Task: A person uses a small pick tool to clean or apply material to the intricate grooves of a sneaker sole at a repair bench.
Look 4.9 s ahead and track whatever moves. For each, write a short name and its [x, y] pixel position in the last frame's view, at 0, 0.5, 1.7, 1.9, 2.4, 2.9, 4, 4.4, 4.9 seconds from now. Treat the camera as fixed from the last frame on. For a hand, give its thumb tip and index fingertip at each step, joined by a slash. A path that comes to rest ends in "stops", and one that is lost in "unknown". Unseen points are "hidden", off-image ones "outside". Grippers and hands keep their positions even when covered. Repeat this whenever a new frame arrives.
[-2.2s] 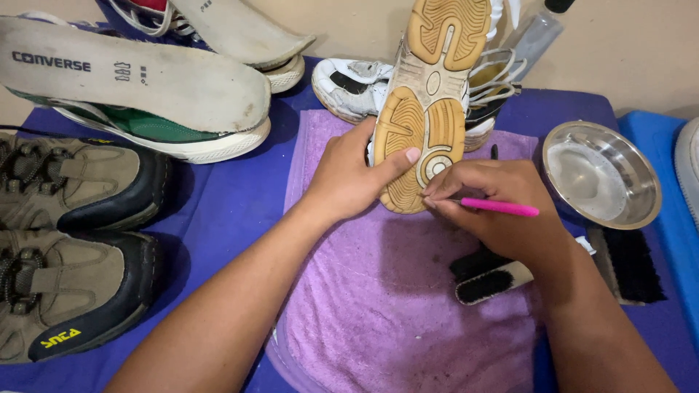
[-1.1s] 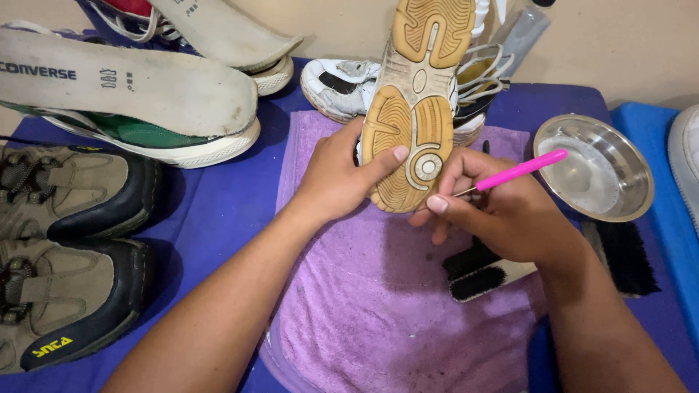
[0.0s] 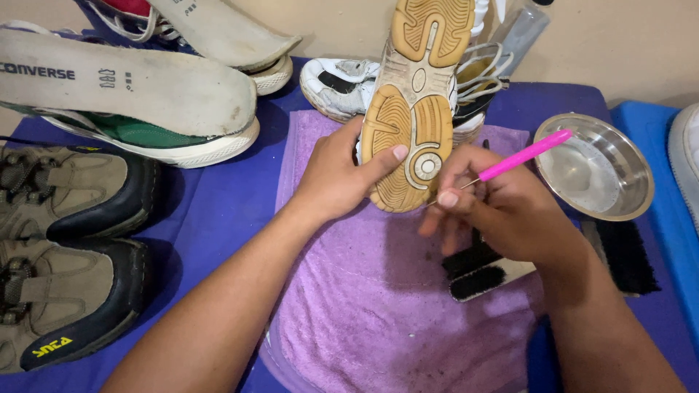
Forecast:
pink-handled pick tool: [511, 163] [488, 174] [460, 213] [456, 214] [450, 217] [450, 215] [447, 220] [450, 219] [440, 227]
left hand: [402, 149]/[393, 134] [401, 149]/[394, 131] [387, 143]/[391, 142] [388, 143]/[391, 139] [389, 143]/[389, 141] [385, 141]/[388, 143] [388, 142]/[388, 142] [391, 143]/[389, 140] [394, 145]/[392, 138]
right hand: [438, 195]/[446, 199] [460, 144]/[484, 126] [421, 196]/[411, 190] [422, 198]/[410, 192] [417, 198]/[409, 193] [420, 204]/[406, 196] [419, 206]/[412, 198] [417, 203]/[407, 202] [413, 213]/[405, 205]

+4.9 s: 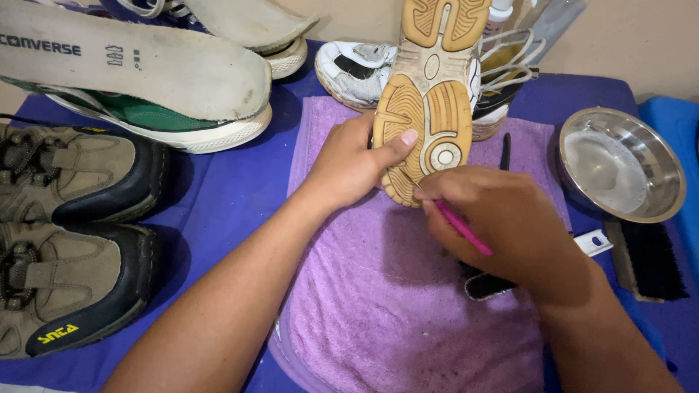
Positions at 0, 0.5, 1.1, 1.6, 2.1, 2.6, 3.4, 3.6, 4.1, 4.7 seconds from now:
white sneaker with tan rubber sole: [430, 83] [428, 81] [427, 81] [429, 80] [428, 93] [423, 101] [431, 86] [431, 85] [436, 80] [442, 80]
pink-handled pick tool: [459, 224] [444, 223] [455, 225] [476, 225] hidden hidden [478, 200] [489, 190] [505, 183] [567, 159]
left hand: [413, 135]/[410, 128] [407, 130]/[406, 132] [408, 131]/[408, 139] [408, 131]/[409, 132] [409, 129]/[411, 128] [406, 129]/[409, 132] [413, 130]/[414, 131] [412, 132]/[415, 132] [398, 115]/[410, 135] [407, 113]/[417, 119]

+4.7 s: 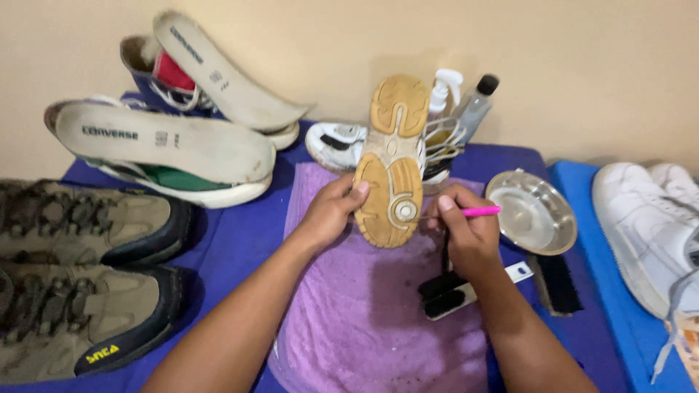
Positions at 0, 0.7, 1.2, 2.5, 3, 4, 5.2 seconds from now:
white sneaker with tan rubber sole: [391, 159] [386, 163] [383, 176] [384, 179] [371, 169] [384, 183] [360, 151]
pink-handled pick tool: [474, 212] [501, 208] [426, 209] [432, 205] [446, 215] [467, 216] [479, 197]
left hand: [368, 183]/[377, 186] [363, 194]/[374, 182] [356, 217]/[372, 176] [355, 226]/[380, 191] [283, 168]/[354, 154] [334, 170]/[351, 177] [372, 199]/[360, 174]
right hand: [442, 196]/[435, 218] [475, 177]/[461, 179] [397, 202]/[414, 177] [388, 235]/[411, 186] [405, 216]/[438, 176] [432, 197]/[457, 173] [463, 186]/[457, 157]

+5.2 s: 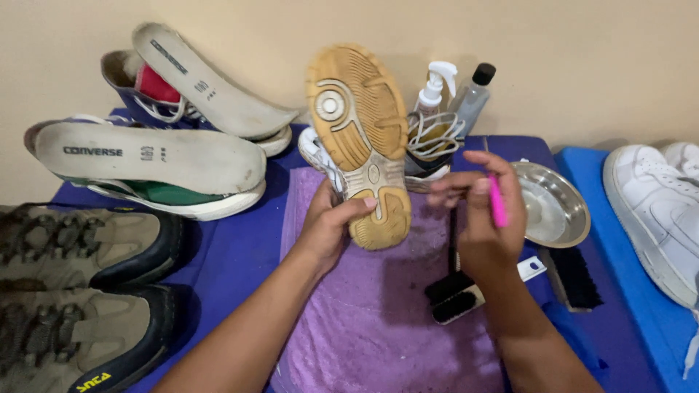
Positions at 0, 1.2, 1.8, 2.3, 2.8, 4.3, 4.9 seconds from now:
pink-handled pick tool: [496, 194] [434, 234] [430, 241] [434, 235] [440, 225] [457, 226] [446, 233]
left hand: [377, 199]/[364, 172] [375, 189]/[367, 169] [376, 194]/[368, 172] [380, 196]/[370, 170] [371, 190]/[368, 167] stops
right hand: [478, 183]/[471, 150] [401, 217]/[400, 220] [404, 222]/[405, 224] [406, 221]/[406, 227] [405, 217]/[402, 221] [425, 204]/[419, 209] [414, 209]/[410, 214]

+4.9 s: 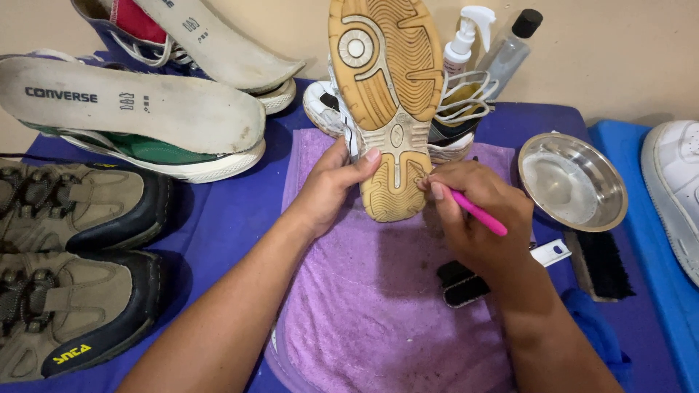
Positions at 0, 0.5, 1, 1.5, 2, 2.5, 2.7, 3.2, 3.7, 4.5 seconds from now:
white sneaker with tan rubber sole: [390, 106] [387, 107] [388, 109] [388, 110] [387, 109] [394, 109] [393, 110] [395, 110] [380, 107] [462, 119]
pink-handled pick tool: [472, 209] [492, 183] [502, 165] [498, 176] [502, 182] [446, 213] [461, 203] [473, 205] [461, 174] [465, 185]
left hand: [381, 150]/[384, 131] [380, 147]/[383, 131] [380, 147]/[385, 131] [380, 145]/[385, 131] [381, 145]/[386, 129] [380, 153]/[388, 129] [381, 154]/[385, 132] [382, 154]/[386, 134] [370, 145]/[380, 123] [414, 196]/[419, 153]
right hand: [436, 179]/[430, 184] [455, 162]/[447, 171] [469, 150]/[453, 163] [460, 158]/[450, 167] [465, 161]/[449, 171] [424, 198]/[400, 177] [433, 189]/[415, 169] [431, 176]/[436, 170] [435, 163]/[436, 155] [471, 150]/[463, 136]

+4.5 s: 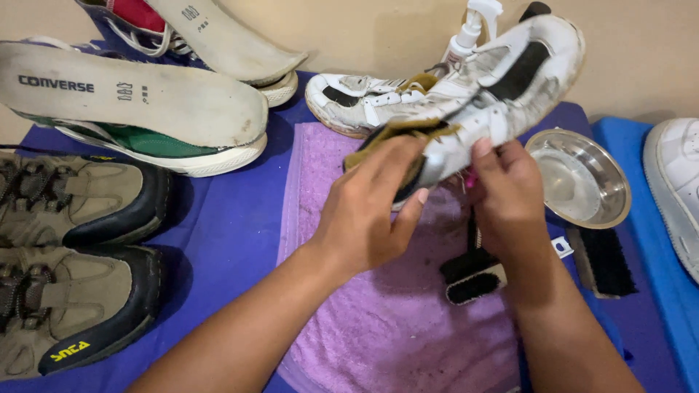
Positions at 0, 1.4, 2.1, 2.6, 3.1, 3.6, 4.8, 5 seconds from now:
white sneaker with tan rubber sole: [470, 112] [487, 123] [486, 121] [482, 119] [479, 120] [478, 117] [472, 113] [472, 116]
pink-handled pick tool: [470, 180] hidden [487, 190] [490, 189] [488, 190] [485, 190] hidden hidden
left hand: [420, 191]/[426, 146] [385, 203]/[384, 214] [381, 209]/[390, 203] [379, 206]/[403, 185] [380, 203]/[397, 174] [385, 200]/[394, 172] [392, 197]/[389, 174] [378, 198]/[390, 173]
right hand: [477, 144]/[468, 130] [499, 162]/[504, 161] [493, 163]/[500, 158] [489, 170]/[492, 159] [488, 162]/[499, 146] [487, 166]/[491, 137] [477, 150]/[479, 126] [477, 147]/[480, 119]

